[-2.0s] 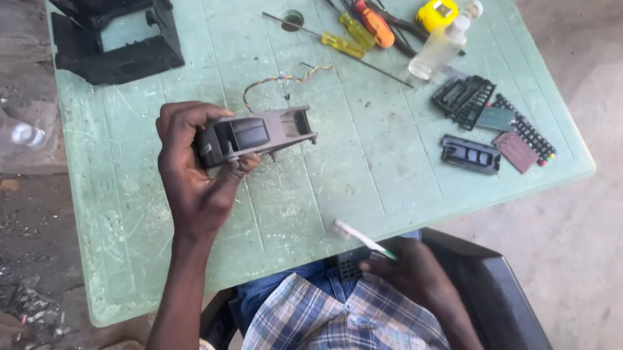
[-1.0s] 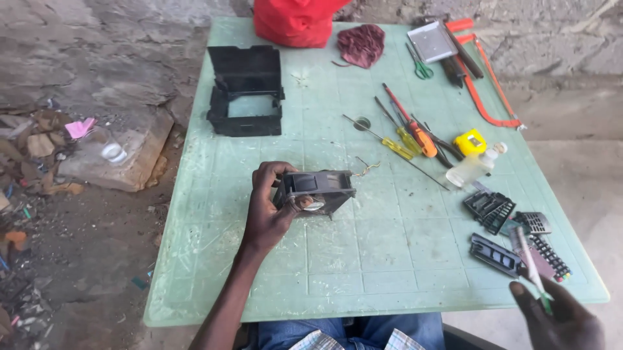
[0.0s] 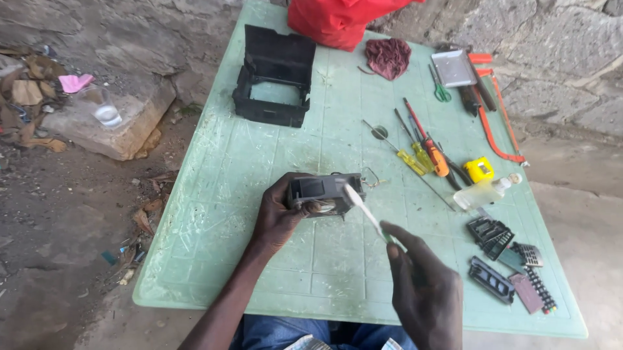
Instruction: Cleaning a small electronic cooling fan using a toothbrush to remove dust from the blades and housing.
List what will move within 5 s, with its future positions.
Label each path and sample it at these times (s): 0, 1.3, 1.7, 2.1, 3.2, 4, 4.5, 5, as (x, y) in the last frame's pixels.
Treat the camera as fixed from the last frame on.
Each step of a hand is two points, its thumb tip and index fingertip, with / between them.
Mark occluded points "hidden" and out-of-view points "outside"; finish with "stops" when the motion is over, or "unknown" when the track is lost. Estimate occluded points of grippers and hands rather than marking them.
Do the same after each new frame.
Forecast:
black cooling fan with wires: (326, 193) (332, 206) (332, 206) (332, 208) (336, 219) (337, 209) (345, 212) (354, 206)
white and green toothbrush: (374, 222) (450, 207) (345, 206) (400, 211) (356, 214) (380, 231) (448, 230) (392, 246)
left hand: (321, 206)/(315, 183) (323, 212)/(320, 197) (323, 215)/(322, 199) (324, 219)/(318, 203) (327, 233)/(325, 216) (325, 207)/(320, 177) (288, 176)/(314, 159) (324, 137)/(361, 175)
right hand: (391, 248)/(384, 229) (476, 217)/(470, 208) (365, 216)/(361, 203) (429, 223)/(420, 218) (392, 210)/(358, 209) (388, 252)/(368, 251) (461, 256)/(439, 242) (414, 280)/(400, 253)

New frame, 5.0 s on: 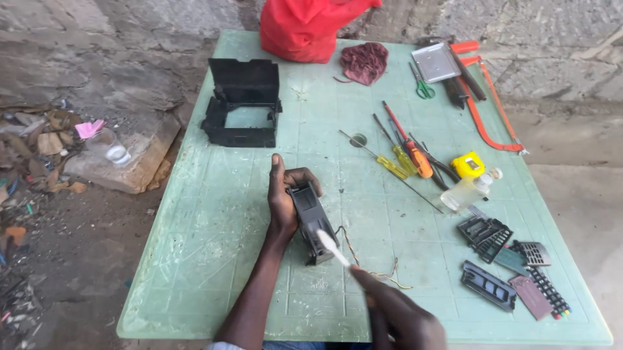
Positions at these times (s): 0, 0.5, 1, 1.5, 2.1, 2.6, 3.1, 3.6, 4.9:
black cooling fan with wires: (313, 224) (316, 218) (316, 217) (307, 252) (315, 248) (311, 249) (327, 256) (329, 262) (338, 248)
white and green toothbrush: (347, 263) (375, 293) (369, 336) (389, 261) (346, 228) (384, 263) (372, 267) (384, 286) (391, 280)
left hand: (274, 159)/(320, 191) (281, 157)/(326, 189) (285, 158)/(321, 192) (269, 176)/(312, 209) (349, 284)/(300, 217) (302, 261)/(333, 209) (309, 259)/(353, 241) (313, 273)/(359, 245) (347, 272)/(360, 238)
right hand: (371, 298)/(355, 270) (340, 285)/(325, 254) outside/(421, 315) (373, 302)/(380, 262) (343, 258)/(308, 252) (397, 286)/(394, 273) (399, 298)/(379, 273) (401, 295)/(387, 281) (416, 301)/(397, 293)

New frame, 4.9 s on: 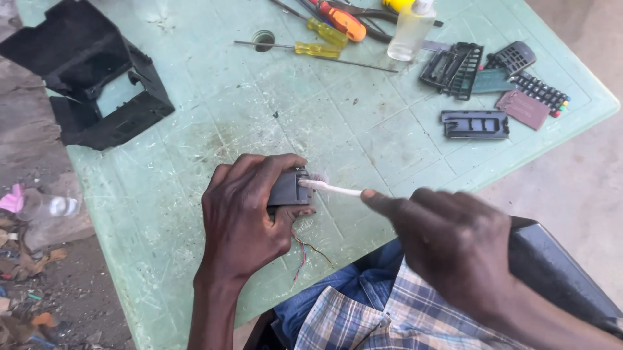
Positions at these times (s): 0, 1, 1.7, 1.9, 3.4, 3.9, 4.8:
black cooling fan with wires: (286, 191) (288, 188) (286, 193) (289, 195) (287, 188) (287, 187) (269, 192)
white and green toothbrush: (356, 193) (344, 182) (343, 184) (348, 189) (354, 183) (408, 153) (458, 156)
left hand: (312, 207)/(302, 166) (308, 211)/(301, 163) (309, 211)/(299, 168) (311, 213)/(302, 170) (304, 207)/(298, 166) (305, 206)/(298, 159) (280, 196)/(275, 148)
right hand: (394, 201)/(369, 204) (377, 183)/(350, 186) (374, 177)/(345, 180) (383, 186)/(352, 188) (386, 191)/(366, 180) (436, 169)/(431, 149) (485, 177)/(480, 157)

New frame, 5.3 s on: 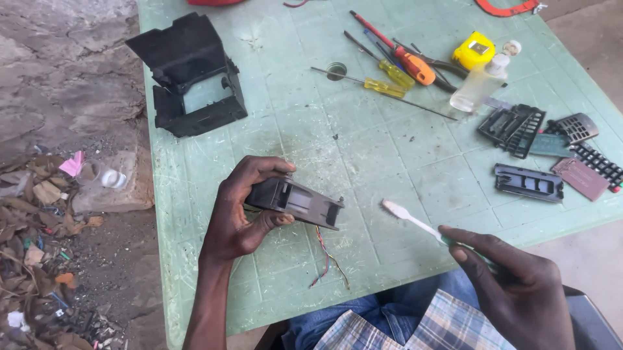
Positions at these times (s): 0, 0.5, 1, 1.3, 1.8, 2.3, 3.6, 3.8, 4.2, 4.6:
black cooling fan with wires: (296, 202) (297, 209) (321, 204) (325, 204) (331, 173) (334, 189) (331, 191) (319, 203) (338, 213) (334, 203)
white and green toothbrush: (437, 234) (429, 232) (453, 222) (453, 222) (459, 222) (431, 229) (348, 165) (333, 201) (437, 209) (404, 233)
left hand: (294, 213)/(292, 172) (292, 232)/(291, 184) (289, 229)/(289, 177) (291, 233)/(282, 181) (322, 211)/(293, 178) (328, 220)/(299, 202) (344, 264)/(315, 227) (336, 259)/(288, 207) (349, 228)/(342, 195) (342, 236)/(315, 187)
right hand: (455, 255)/(447, 231) (444, 250)/(436, 228) (469, 241)/(465, 218) (470, 242)/(466, 219) (475, 241)/(472, 218) (451, 247)/(439, 228) (350, 184)/(346, 203) (353, 204)/(344, 201) (470, 221)/(437, 204) (425, 248)/(413, 233)

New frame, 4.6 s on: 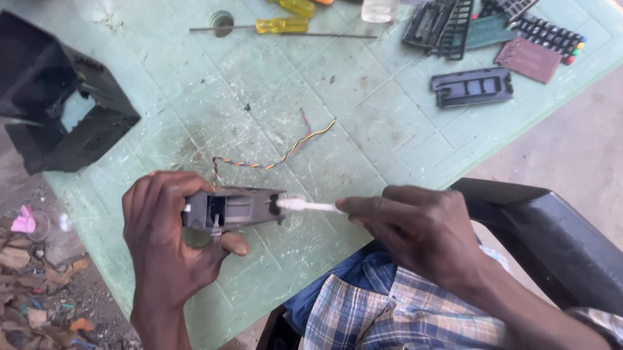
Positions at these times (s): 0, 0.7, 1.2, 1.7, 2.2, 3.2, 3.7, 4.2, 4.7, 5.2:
black cooling fan with wires: (234, 209) (241, 219) (250, 215) (257, 215) (252, 212) (205, 219) (195, 247) (208, 235) (204, 243) (207, 241)
white and green toothbrush: (332, 207) (314, 210) (321, 221) (340, 218) (326, 213) (361, 189) (270, 246) (254, 221) (254, 215) (246, 224)
left hand: (249, 249)/(209, 195) (274, 217)/(244, 198) (278, 210)/(245, 196) (277, 212)/(246, 200) (274, 210)/(241, 197) (198, 234)/(165, 212) (229, 255)/(178, 270) (243, 240)/(225, 264) (238, 247)/(211, 272) (238, 243)/(215, 276)
right hand: (359, 216)/(341, 205) (332, 215)/(324, 205) (340, 230)/(324, 220) (362, 211)/(346, 211) (350, 208)/(335, 212) (396, 205)/(363, 196) (308, 279)/(276, 239) (304, 272)/(263, 216) (270, 212)/(245, 210) (277, 233)/(250, 218)

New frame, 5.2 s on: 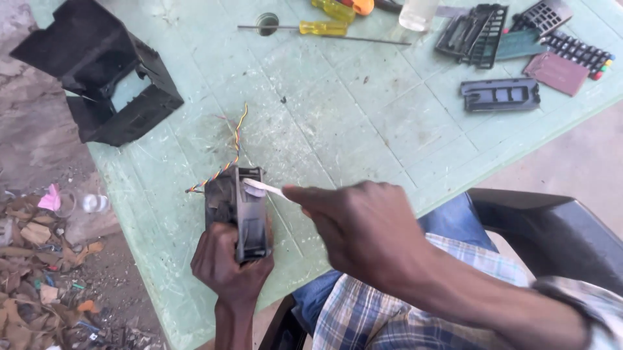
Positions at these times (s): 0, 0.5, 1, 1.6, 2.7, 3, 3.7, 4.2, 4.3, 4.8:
black cooling fan with wires: (239, 212) (231, 213) (211, 218) (224, 206) (244, 194) (256, 203) (275, 223) (291, 223) (290, 220) (278, 200)
white and green toothbrush: (282, 193) (290, 224) (293, 250) (310, 167) (339, 174) (348, 177) (280, 230) (386, 125) (423, 83) (345, 157)
left hand: (267, 217)/(243, 246) (258, 231)/(228, 249) (235, 264)/(211, 251) (240, 228)/(209, 202) (265, 206)/(232, 187) (274, 229)/(242, 195) (293, 243)/(268, 208) (305, 245)/(282, 208) (301, 241)/(277, 202) (290, 228)/(263, 188)
right hand: (312, 203)/(286, 190) (338, 232)/(296, 229) (323, 267)/(300, 244) (336, 185)/(327, 163) (300, 246)/(291, 232) (373, 195)/(377, 177) (302, 235)/(298, 221) (383, 200)/(352, 189) (393, 175)/(354, 151) (373, 178)/(365, 159)

